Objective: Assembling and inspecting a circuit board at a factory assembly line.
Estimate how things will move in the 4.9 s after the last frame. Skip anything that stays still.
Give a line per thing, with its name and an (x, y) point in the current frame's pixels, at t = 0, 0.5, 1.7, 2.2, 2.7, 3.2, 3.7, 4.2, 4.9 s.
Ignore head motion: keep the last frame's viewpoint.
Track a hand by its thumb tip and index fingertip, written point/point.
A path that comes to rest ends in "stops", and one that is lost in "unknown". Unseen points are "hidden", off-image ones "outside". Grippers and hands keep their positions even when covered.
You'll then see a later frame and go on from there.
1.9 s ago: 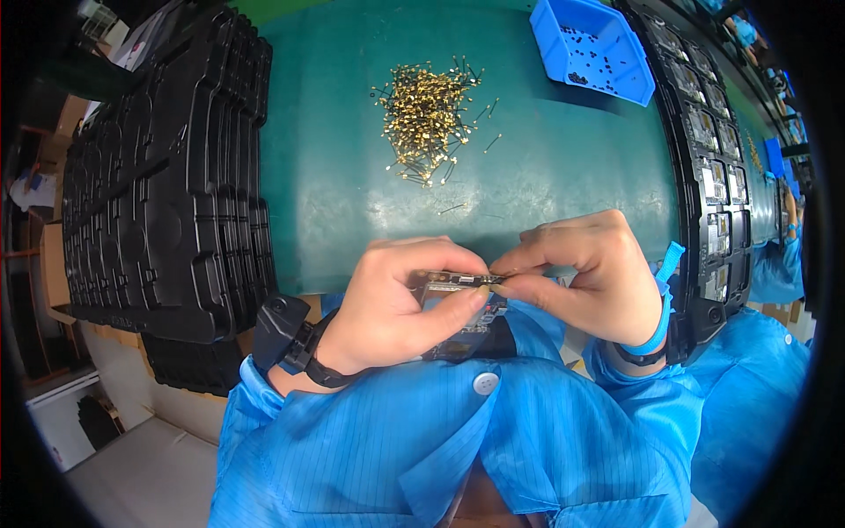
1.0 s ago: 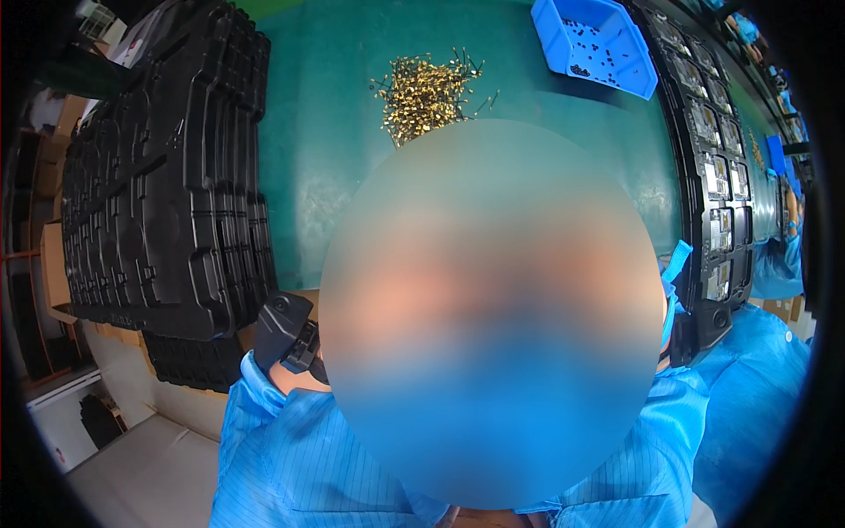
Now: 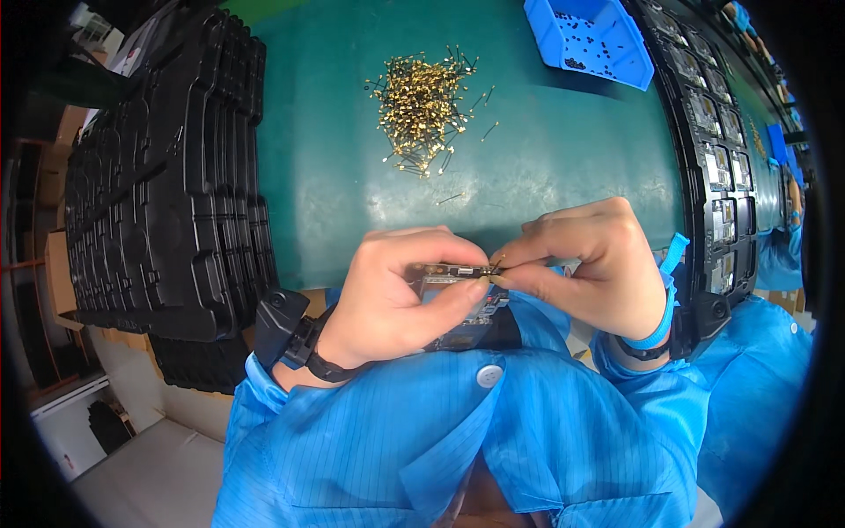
black phone frame with circuit board: (465, 309) hidden (457, 304) (456, 303) (451, 305) (461, 304) (482, 295) (482, 286) (474, 287)
short black cable with gold ends: (499, 264) hidden (499, 256) (505, 256) (508, 258) (513, 261) (532, 265) (535, 264) (528, 278)
left hand: (476, 289)/(484, 270) (477, 292)/(482, 271) (473, 269)/(466, 230) (475, 259)/(462, 241) (479, 264)/(463, 248) (486, 275)/(488, 257) (494, 286)/(501, 258) (498, 284)/(503, 259) (494, 293)/(495, 273)
right hand: (514, 278)/(508, 265) (514, 278)/(507, 268) (504, 269)/(498, 250) (505, 259)/(502, 252) (507, 264)/(508, 255) (508, 263)/(510, 257) (522, 269)/(526, 259) (524, 268)/(529, 259) (524, 278)/(527, 270)

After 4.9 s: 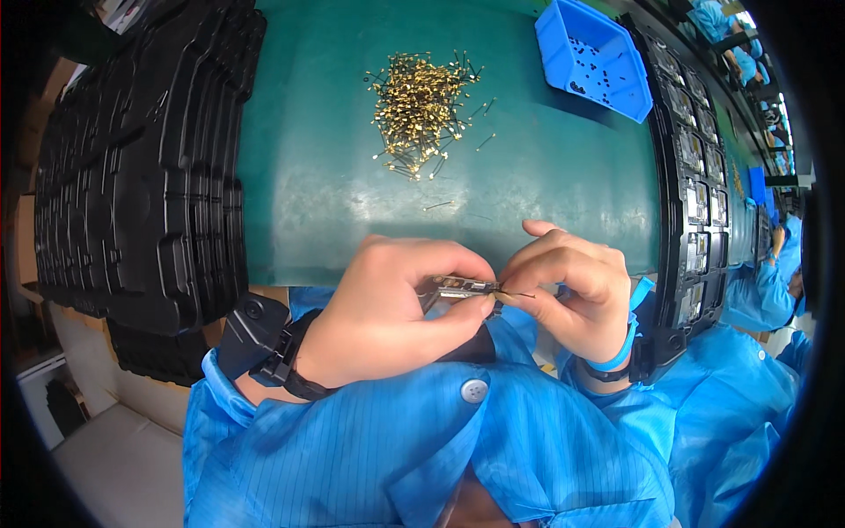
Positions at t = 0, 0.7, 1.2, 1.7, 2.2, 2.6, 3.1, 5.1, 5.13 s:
black phone frame with circuit board: (459, 298) (457, 314) (457, 315) (455, 320) (451, 321) (450, 316) (457, 308) (450, 303) (450, 303)
short black cable with gold ends: (516, 293) (520, 315) (519, 319) (518, 323) (516, 327) (514, 322) (512, 299) (508, 257) (508, 258)
left hand: (480, 306)/(482, 285) (483, 325)/(485, 304) (482, 327)/(485, 306) (480, 331)/(485, 313) (478, 328)/(482, 314) (478, 329)/(481, 311) (474, 311)/(479, 291) (472, 271)/(475, 255) (472, 271)/(475, 255)
right hand: (512, 293)/(517, 285) (516, 311)/(520, 310) unknown

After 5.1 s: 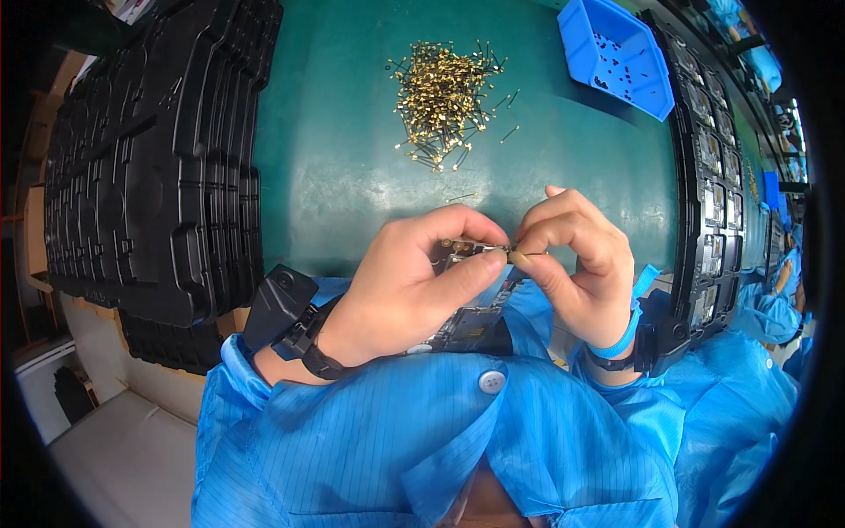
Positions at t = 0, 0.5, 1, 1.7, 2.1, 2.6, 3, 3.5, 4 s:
short black cable with gold ends: (529, 253) (529, 255) (527, 262) (523, 268) (521, 272) (521, 279) stops
left hand: (493, 266)/(496, 249) (498, 272)/(499, 245) (495, 286)/(495, 257) (487, 291)/(492, 270) (489, 297)/(494, 275) (495, 300)/(505, 277) (489, 299)/(497, 278) stops
right hand: (518, 262)/(528, 249) (520, 260)/(527, 249) (520, 268)/(527, 257) (526, 283)/(529, 269) (528, 286)/(526, 273) (526, 293)/(526, 280) (526, 288)/(525, 281) (523, 286)/(521, 276) (519, 294)/(523, 277)

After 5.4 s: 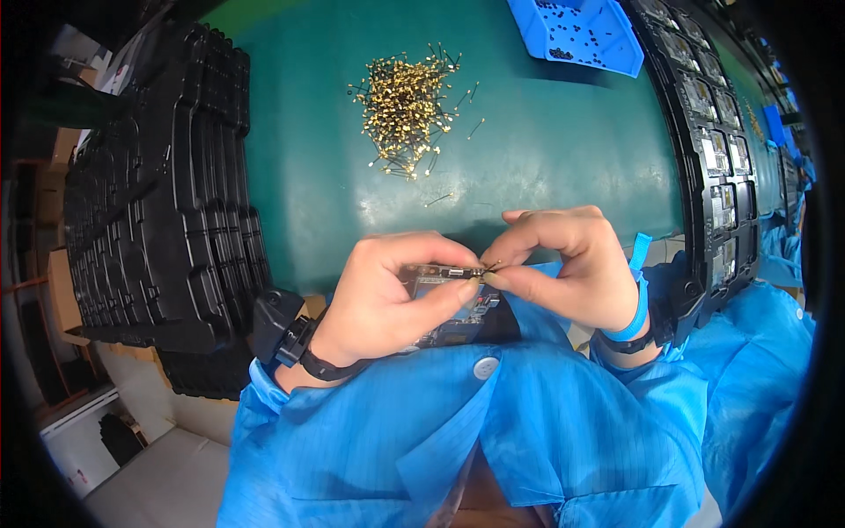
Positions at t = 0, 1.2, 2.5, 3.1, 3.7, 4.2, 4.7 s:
black phone frame with circuit board: (454, 306) (447, 307) (449, 306) (429, 276) (439, 273) (465, 265) (471, 294)
short black cable with gold ends: (492, 267) (485, 268) (488, 261) (431, 181) (473, 190) (469, 188) (494, 219)
left hand: (469, 291)/(474, 270) (462, 291)/(467, 266) (462, 285)/(465, 260) (417, 199)/(419, 177) (450, 218)/(478, 196) (462, 239)/(471, 215) (477, 255)/(481, 252)
right hand: (500, 282)/(498, 269) (492, 285)/(489, 274) (498, 274)/(489, 260) (500, 236)/(482, 178) (474, 249)/(478, 227) (479, 239)/(478, 221) (504, 210)/(481, 213)

